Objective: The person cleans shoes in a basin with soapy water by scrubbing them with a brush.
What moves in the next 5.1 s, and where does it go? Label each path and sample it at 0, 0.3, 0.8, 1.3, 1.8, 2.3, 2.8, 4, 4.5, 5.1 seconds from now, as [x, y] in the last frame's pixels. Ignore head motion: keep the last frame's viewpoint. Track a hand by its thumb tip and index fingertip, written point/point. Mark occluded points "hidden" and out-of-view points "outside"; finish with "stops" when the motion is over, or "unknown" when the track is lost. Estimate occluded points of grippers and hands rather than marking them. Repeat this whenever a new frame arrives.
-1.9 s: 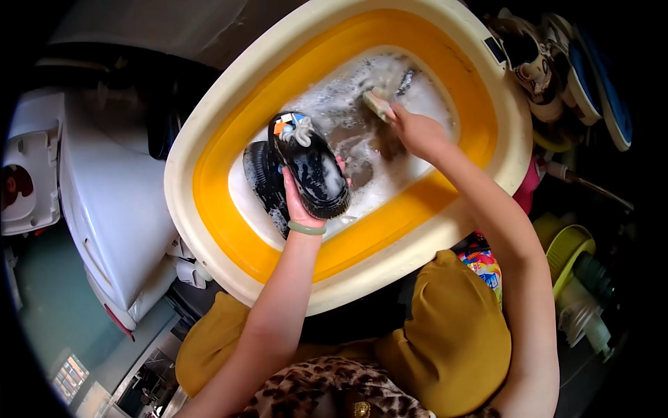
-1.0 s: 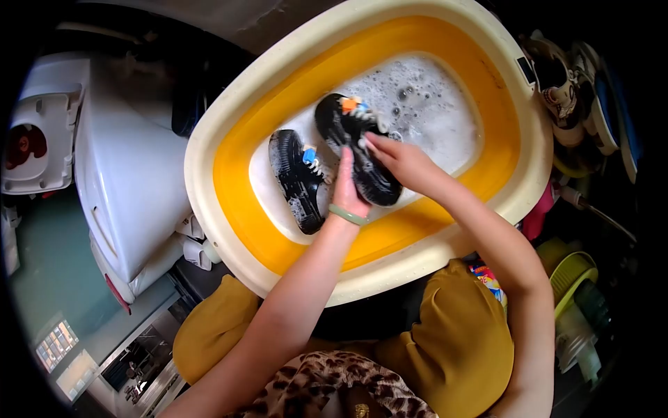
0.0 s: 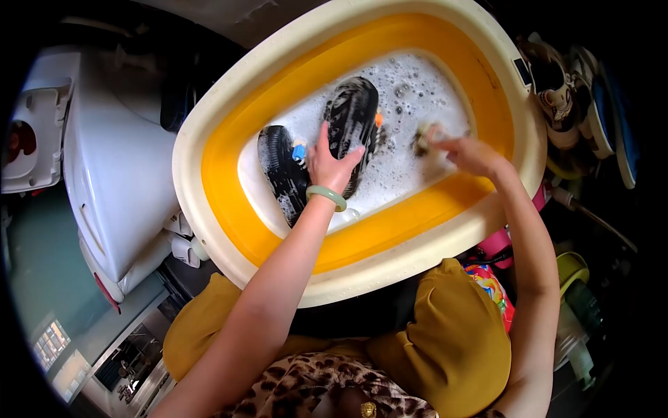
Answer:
pink scrub brush: [430, 141] [417, 121] [376, 106] [399, 87] [422, 83] [384, 111] [402, 98] [380, 155] [380, 168] [422, 143]
black clog with colorful charms: [350, 134] [346, 134] [359, 127] [372, 129] [369, 123] [366, 129] [383, 105] [359, 133] stops
left hand: [351, 135]/[311, 108] [356, 156]/[302, 125] [360, 148]/[315, 119] [359, 157]/[326, 116] [361, 148]/[320, 113] [350, 115]/[352, 120] [365, 78]/[391, 81] [323, 103]/[337, 117] [320, 102]/[349, 116] [320, 102]/[345, 107]
right hand: [445, 142]/[425, 131] [428, 128]/[408, 101] [389, 108]/[377, 91] [395, 81]/[388, 66] [420, 85]/[411, 66] [406, 127]/[390, 100] [406, 108]/[402, 82] [397, 168]/[376, 145] [399, 167]/[377, 148] [449, 148]/[423, 134]

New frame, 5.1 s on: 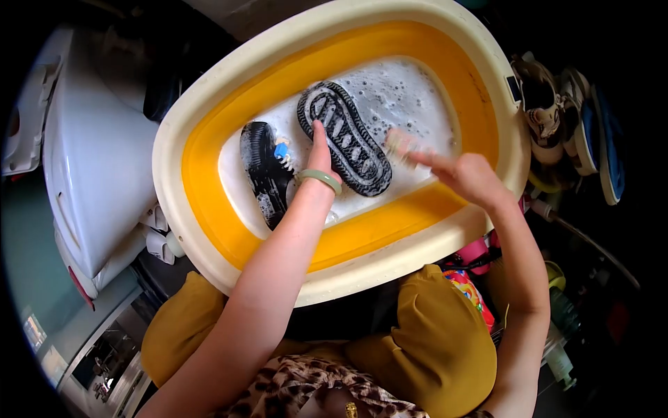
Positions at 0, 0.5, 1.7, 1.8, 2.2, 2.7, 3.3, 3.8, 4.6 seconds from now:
pink scrub brush: [407, 150] [446, 97] [312, 185] [301, 194] [273, 204] [264, 240] [249, 235] [230, 250] [278, 213]
black clog with colorful charms: [344, 138] [346, 134] [354, 184] stops
black clog with colorful charms: [267, 173] [267, 173] [264, 173] [262, 173] [249, 193] [233, 244] [231, 220] [235, 219] [269, 227]
left hand: [307, 102]/[331, 109] [353, 164]/[336, 127] [231, 171]/[255, 150] [230, 175]/[253, 149] [221, 184]/[244, 167] [211, 232]/[222, 207] [211, 214]/[224, 184] [211, 207]/[227, 189] [236, 212]/[257, 193]
right hand: [434, 157]/[409, 141] [439, 111]/[438, 88] [325, 185]/[301, 169] [310, 201]/[287, 185] [270, 209]/[261, 186] [249, 252]/[250, 222] [243, 248]/[240, 216] [227, 263]/[222, 233] [291, 178]/[275, 161]

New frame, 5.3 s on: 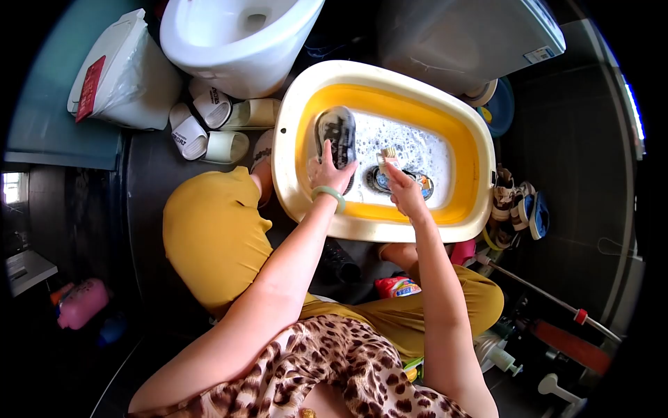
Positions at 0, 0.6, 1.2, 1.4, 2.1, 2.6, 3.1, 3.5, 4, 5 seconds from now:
pink scrub brush: [389, 160] [413, 143] [363, 124] [352, 124] [347, 114] [350, 147] [366, 151] [367, 170] [391, 149] [374, 158]
black clog with colorful charms: [336, 144] [337, 148] [342, 151] [342, 152] [342, 150] [343, 150] [346, 149] [346, 149] [348, 139] [369, 151]
left hand: [348, 147]/[315, 124] [335, 153]/[312, 145] [326, 143]/[323, 147] [329, 145]/[325, 150] [325, 140]/[324, 146] [310, 139]/[319, 144] [316, 141]/[326, 141] [314, 141]/[323, 140] [322, 149]/[318, 139] [351, 157]/[350, 149]
right hand: [379, 166]/[377, 147] [397, 133]/[406, 127] [356, 120]/[355, 114] [349, 129]/[348, 116] [343, 110]/[342, 105] [356, 153]/[342, 138] [368, 159]/[358, 144] [371, 179]/[359, 164] [381, 153]/[376, 143] [363, 145]/[365, 143]

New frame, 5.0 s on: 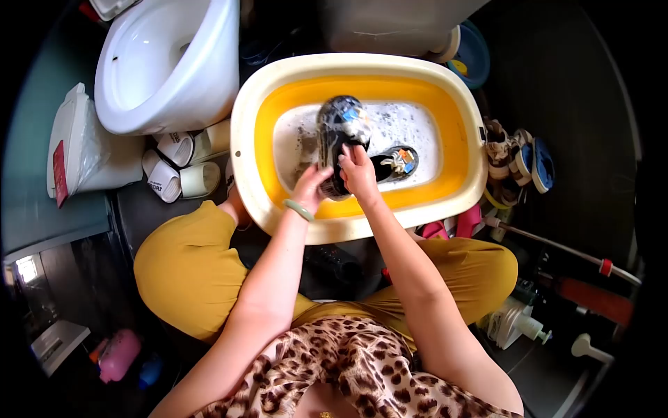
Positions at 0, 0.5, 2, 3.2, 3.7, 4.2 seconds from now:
pink scrub brush: [347, 149] [349, 157] [345, 161] [377, 173] [386, 185] [401, 140]
black clog with colorful charms: [341, 142] [333, 151] [315, 136] [333, 135] [311, 153] [315, 145]
left hand: [323, 154]/[322, 145] [299, 129]/[323, 125] [289, 120]/[308, 115] [336, 146]/[310, 106] [315, 134]/[290, 120] [297, 130]/[304, 125]
right hand: [331, 139]/[333, 136] [344, 156]/[337, 137] [345, 171]/[328, 163] [380, 180]/[367, 181] [386, 192]/[376, 169] [392, 140]/[396, 140]

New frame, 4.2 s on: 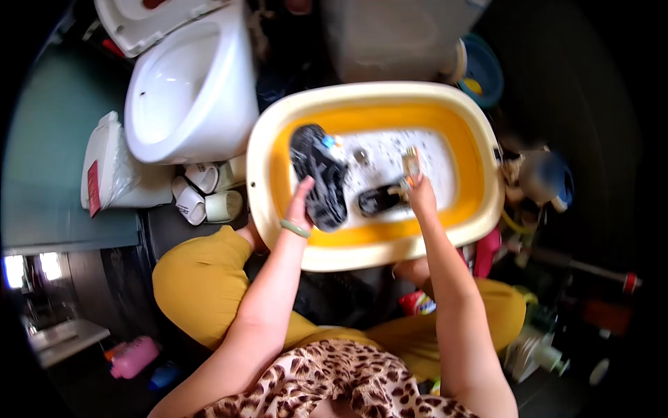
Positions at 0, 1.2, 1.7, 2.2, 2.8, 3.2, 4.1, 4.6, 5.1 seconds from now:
pink scrub brush: [412, 167] [411, 153] [421, 115] [413, 129] [400, 78] hidden [188, 72] [207, 118] [343, 134]
black clog with colorful charms: [386, 198] [421, 189] [410, 164] [410, 180] [401, 143] [173, 19] [174, 206] [180, 232] [180, 232]
black clog with colorful charms: [319, 176] [315, 163] [347, 130] [332, 162] [316, 126] [85, 102] [148, 237] [166, 261] [166, 261]
left hand: [300, 161]/[310, 157] [300, 152]/[308, 146] [321, 124]/[319, 107] [304, 136]/[324, 136] [270, 95]/[298, 94] [20, 155]/[22, 133] unknown
right hand: [402, 168]/[407, 167] [430, 152]/[428, 149] [418, 132]/[419, 133] [421, 142]/[423, 140] [412, 96]/[413, 93] outside unknown

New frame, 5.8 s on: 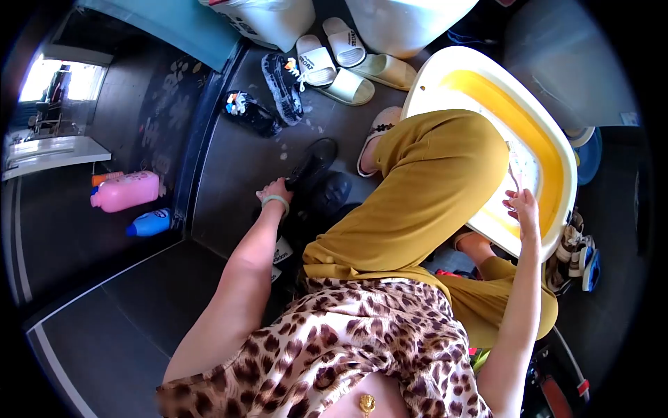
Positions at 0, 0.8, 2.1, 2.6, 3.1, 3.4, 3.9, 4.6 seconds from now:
pink scrub brush: [516, 172] [539, 167] [509, 172] [494, 171] [496, 169] [502, 163] [493, 144] [492, 142]
black lace-up sneaker: [309, 169] [310, 53] [466, 142] [454, 143] [455, 143] [458, 145] [464, 146] [466, 150]
left hand: [283, 177]/[274, 165] [230, 33]/[245, 33] [458, 105]/[455, 104] [438, 123]/[433, 122] [446, 127]/[443, 124] [450, 137]/[451, 135] [465, 127]/[466, 128] [460, 117]/[470, 129]
right hand: [505, 184]/[506, 180] [538, 183]/[539, 178] [512, 180]/[513, 182] [501, 176]/[502, 177] [497, 167]/[501, 162] [502, 162]/[507, 154] [492, 147]/[496, 136] [488, 145]/[488, 134]

